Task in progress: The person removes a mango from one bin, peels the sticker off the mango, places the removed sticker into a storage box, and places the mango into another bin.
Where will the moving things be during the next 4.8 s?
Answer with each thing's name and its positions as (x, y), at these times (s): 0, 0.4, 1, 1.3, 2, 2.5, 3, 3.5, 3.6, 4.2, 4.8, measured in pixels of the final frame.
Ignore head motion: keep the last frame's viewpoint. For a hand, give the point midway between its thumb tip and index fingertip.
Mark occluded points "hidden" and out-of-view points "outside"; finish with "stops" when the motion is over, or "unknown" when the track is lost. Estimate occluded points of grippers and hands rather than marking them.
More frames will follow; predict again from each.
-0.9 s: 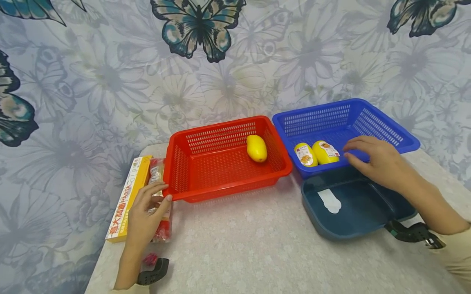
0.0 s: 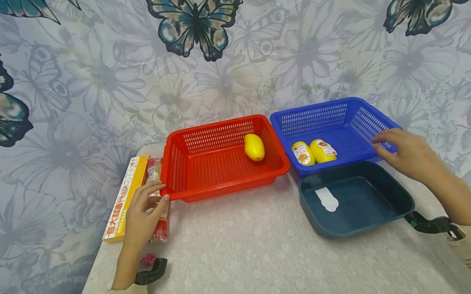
left hand: (161, 191) (161, 190) (161, 190) (161, 190) (162, 190) (163, 185) (202, 168) (243, 144) (250, 140) (288, 124) (314, 120)
right hand: (368, 145) (381, 143) (401, 144) stops

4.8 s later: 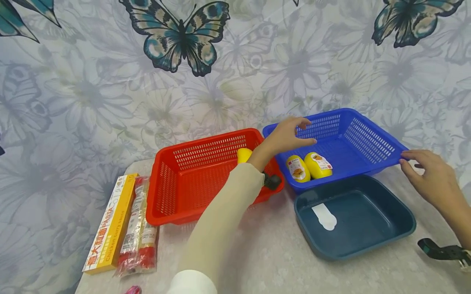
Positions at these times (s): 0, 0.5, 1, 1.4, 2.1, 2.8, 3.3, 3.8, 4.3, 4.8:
yellow mango: (318, 166) (318, 166) (318, 166) (318, 166) (324, 164) (329, 164) (328, 154) (308, 152) (301, 167) (286, 191)
white printed fruit sticker: (322, 162) (322, 162) (322, 162) (322, 162) (326, 159) (332, 159) (333, 149) (312, 144) (303, 158) (287, 181)
left hand: (307, 133) (313, 140) (313, 142) (317, 154) (313, 165) (313, 164) (312, 154) (290, 153) (280, 168) (265, 192)

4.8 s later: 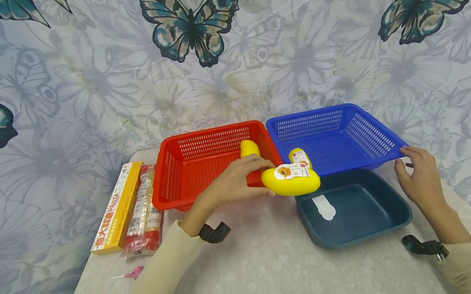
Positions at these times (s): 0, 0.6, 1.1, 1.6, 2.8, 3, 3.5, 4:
yellow mango: (291, 180) (274, 206) (269, 231) (266, 240) (260, 236) (260, 231) (257, 236) (257, 237)
white printed fruit sticker: (292, 171) (274, 196) (269, 221) (266, 232) (257, 231) (260, 222) (257, 229) (258, 230)
left hand: (269, 182) (252, 208) (247, 230) (246, 242) (239, 231) (237, 224) (246, 231) (250, 233)
right hand: (395, 154) (395, 154) (395, 154) (394, 155) (393, 156) (394, 155) (394, 155) (362, 162)

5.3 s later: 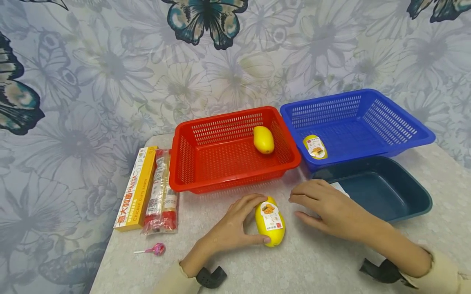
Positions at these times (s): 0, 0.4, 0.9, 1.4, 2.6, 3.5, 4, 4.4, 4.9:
white printed fruit sticker: (271, 216) (270, 216) (269, 215) (267, 213) (317, 181) (368, 174) (371, 211) stops
right hand: (286, 209) (278, 221) (273, 225) (270, 222) (321, 181) (369, 171) (378, 171) (364, 172) (350, 172)

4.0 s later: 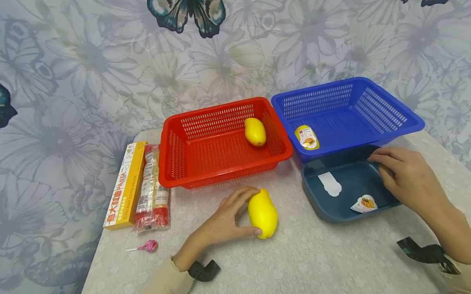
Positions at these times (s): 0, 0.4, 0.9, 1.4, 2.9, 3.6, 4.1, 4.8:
yellow mango: (263, 214) (262, 214) (262, 214) (263, 215) (262, 218) (263, 213) (243, 164) (231, 112)
left hand: (254, 210) (254, 211) (254, 211) (254, 212) (254, 217) (255, 213) (233, 166) (224, 111)
right hand: (368, 163) (354, 164) (341, 165) (320, 162) (278, 160) stops

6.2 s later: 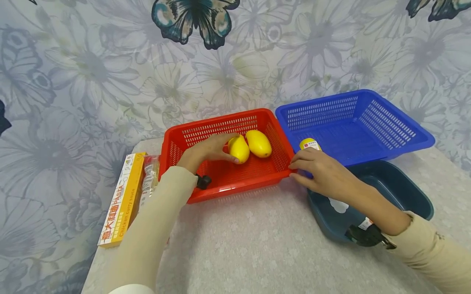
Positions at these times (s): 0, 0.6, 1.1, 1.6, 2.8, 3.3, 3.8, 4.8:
left hand: (234, 149) (231, 147) (227, 146) (221, 143) (175, 173) (161, 187) (161, 193) (162, 194)
right hand: (285, 175) (285, 176) (283, 177) (283, 177) (284, 177) (284, 176) (284, 176) (304, 166)

